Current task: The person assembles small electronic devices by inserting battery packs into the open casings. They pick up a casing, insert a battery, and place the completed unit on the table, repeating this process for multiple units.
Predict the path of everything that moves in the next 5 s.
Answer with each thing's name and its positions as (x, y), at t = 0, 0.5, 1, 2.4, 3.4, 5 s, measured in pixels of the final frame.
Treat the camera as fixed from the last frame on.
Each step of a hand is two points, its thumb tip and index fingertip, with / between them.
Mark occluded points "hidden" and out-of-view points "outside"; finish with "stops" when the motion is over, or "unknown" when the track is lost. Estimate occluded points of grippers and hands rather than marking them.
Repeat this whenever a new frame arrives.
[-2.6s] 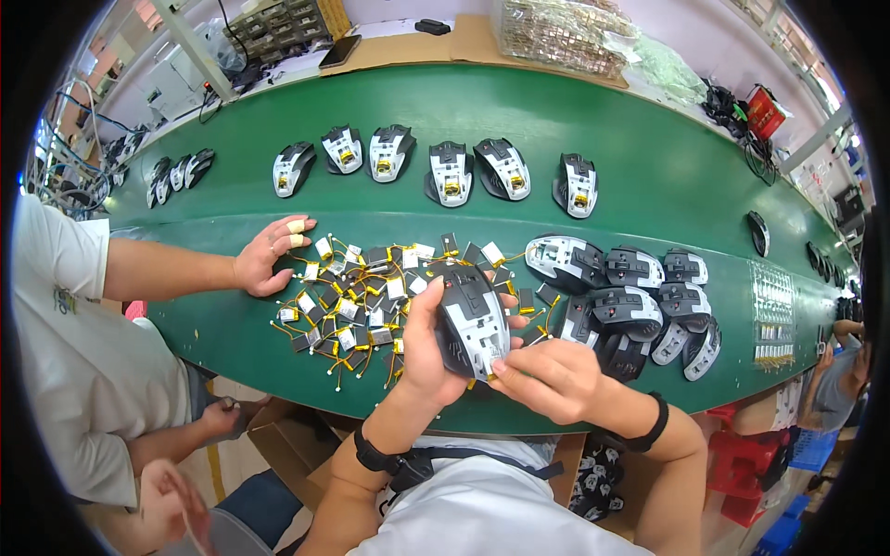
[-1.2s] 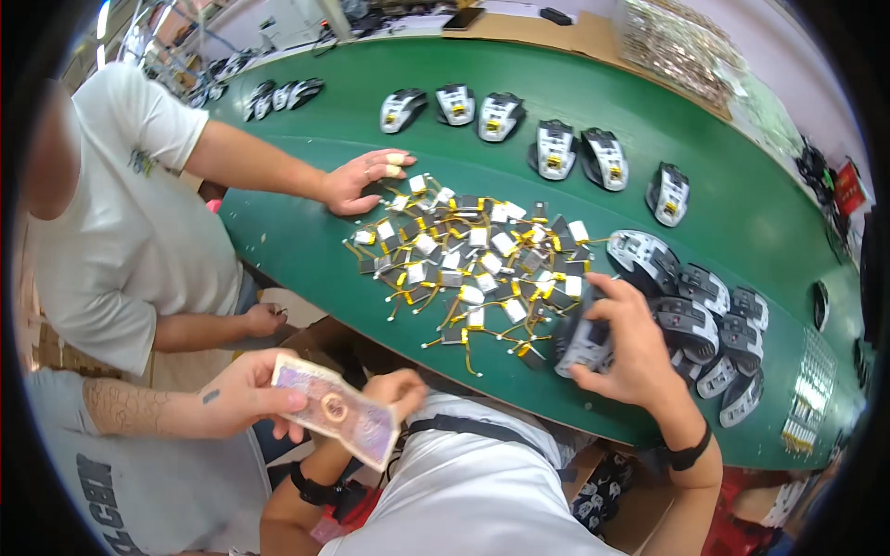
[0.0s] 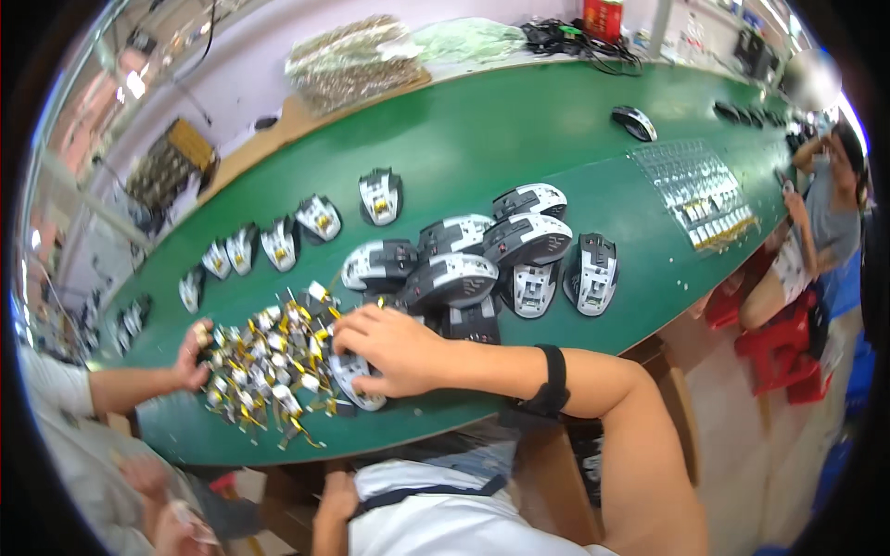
black and silver mouse casing: (356, 378) (360, 381) (370, 385) (376, 399) (373, 397) (350, 352)
left hand: (353, 475)/(351, 461) (359, 439)/(354, 427) (372, 432)/(369, 427) (359, 457)/(345, 456) (364, 489)/(356, 471) (148, 538)/(128, 546)
right hand: (361, 381)/(345, 349) (370, 384)/(351, 358) (376, 379)/(356, 357) (391, 398)/(364, 377) (391, 405)/(364, 383) (383, 383)/(326, 321)

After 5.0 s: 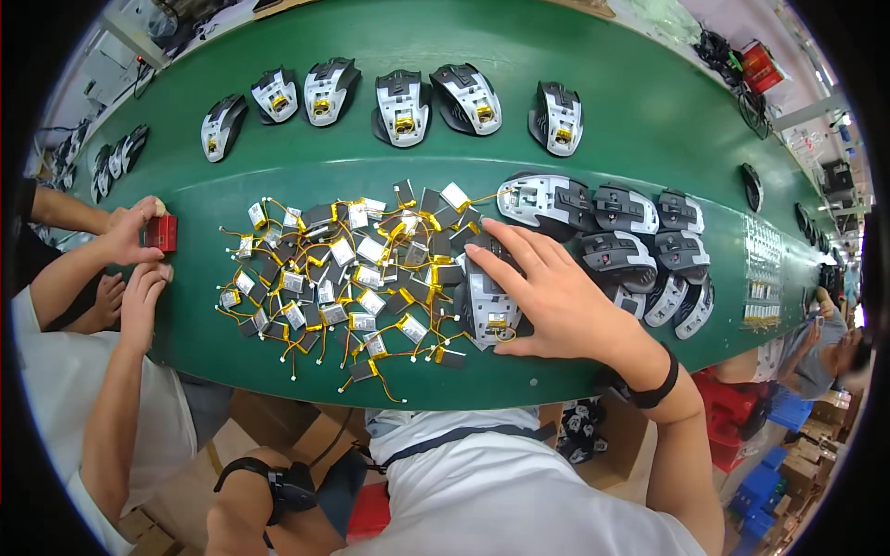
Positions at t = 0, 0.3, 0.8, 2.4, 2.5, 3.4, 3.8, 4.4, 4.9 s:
black and silver mouse casing: (489, 295) (474, 290) (477, 286) (413, 217) (407, 214) (389, 212) (376, 197) (381, 202) (394, 75)
small battery pack with yellow wires: (498, 324) (498, 324) (498, 324) (439, 266) (433, 261) (434, 250) (404, 225) (407, 232) (398, 101)
right hand: (509, 337)/(478, 250) (499, 333)/(476, 247) (500, 327)/(479, 234) (447, 269)/(452, 193) (446, 273)/(450, 193) (440, 261)/(445, 247) (437, 275)/(419, 232) (449, 277)/(426, 247) (418, 284)/(411, 268)

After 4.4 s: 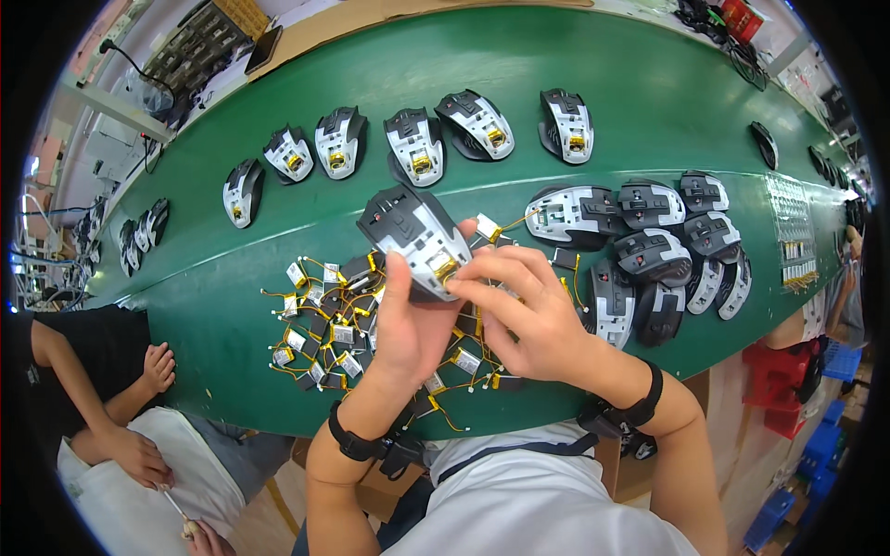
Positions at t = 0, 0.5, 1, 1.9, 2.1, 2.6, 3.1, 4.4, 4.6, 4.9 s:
black and silver mouse casing: (414, 242) (400, 119) (680, 115) stops
black and silver mouse casing: (573, 217) (573, 217) (573, 217) (578, 207) (575, 140) (377, 201) (393, 237) (380, 245) (390, 254) (407, 261)
small battery pack with yellow wires: (488, 228) (488, 228) (488, 228) (488, 228) (488, 228) (488, 228) (500, 227) (455, 303) (462, 304) hidden
small battery pack with yellow wires: (445, 267) (443, 140) hidden hidden hidden hidden hidden hidden hidden hidden
left hand: (382, 250)/(445, 217) (412, 99)/(429, 98) (390, 230)/(384, 202) (561, 234)/(565, 170) (569, 184)/(535, 114) (330, 202)/(373, 169) (358, 226)/(394, 199) (392, 248)/(409, 194) (414, 263)/(417, 201) (438, 278)/(432, 212)
right hand: (491, 310)/(465, 288) (464, 320)/(454, 306) (464, 323)/(459, 277) (500, 284)/(499, 259) (513, 264)/(519, 241) (566, 218)/(568, 200) (526, 228)/(536, 217) (474, 288)/(474, 280) (476, 282)/(482, 281) (474, 284)/(485, 284)

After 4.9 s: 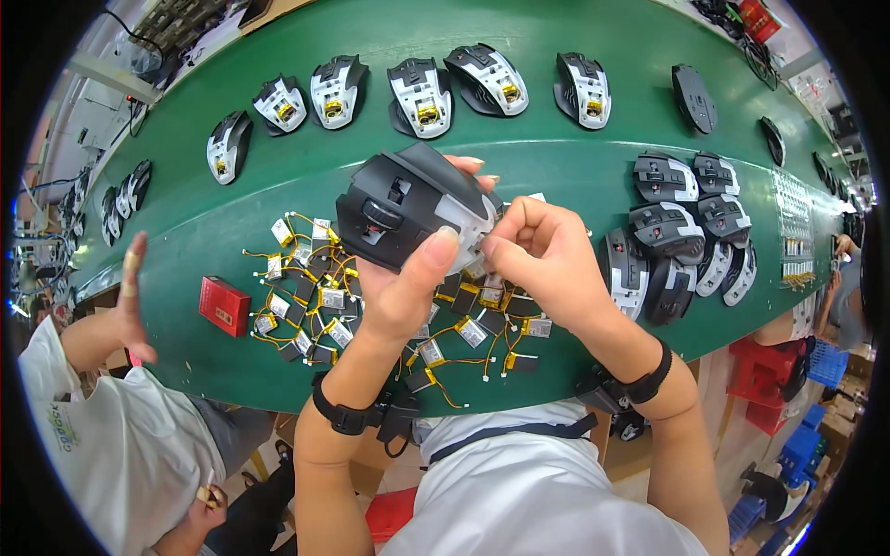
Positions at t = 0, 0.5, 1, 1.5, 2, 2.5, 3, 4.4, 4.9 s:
black and silver mouse casing: (417, 211) (426, 216) (433, 217) (422, 211) (419, 214) (388, 198) (424, 212) (415, 208) (433, 219)
small battery pack with yellow wires: hidden hidden hidden hidden hidden (506, 270) (495, 225) (457, 242) (460, 261)
left hand: (451, 235)/(444, 160) (451, 248)/(458, 164) (456, 243)/(457, 165) (429, 224)/(444, 159) (421, 226)/(449, 155) (358, 172)/(422, 143) (392, 170)/(454, 166) (392, 178)/(450, 163) (400, 174)/(463, 176)
right hand: (484, 246)/(495, 248) (492, 242)/(499, 245) (490, 241)/(498, 244) (482, 224)/(488, 227) (480, 237)/(487, 238) (495, 228)/(492, 220) (492, 229)/(489, 192) (485, 243)/(495, 227) (482, 254)/(496, 242)

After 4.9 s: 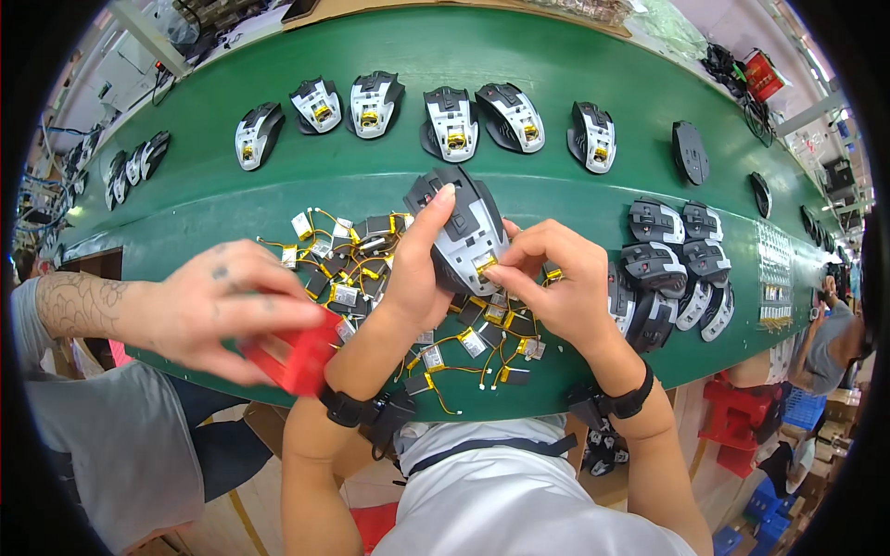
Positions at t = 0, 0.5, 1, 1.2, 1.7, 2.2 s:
black and silver mouse casing: (458, 231) (447, 221) (445, 217) (443, 210) (444, 217) (431, 210)
small battery pack with yellow wires: (485, 265) (473, 251) (479, 245) (478, 238) (482, 240) (465, 229)
left hand: (432, 188)/(485, 199) (399, 173)/(466, 184) (389, 184)/(470, 184) (382, 185)/(465, 175) (381, 188)/(464, 176) (363, 180)/(449, 169)
right hand: (493, 269)/(508, 259) (497, 272)/(501, 256) (493, 265)/(498, 254) (496, 265)/(500, 248) (494, 265)/(496, 246) (503, 273)/(484, 244)

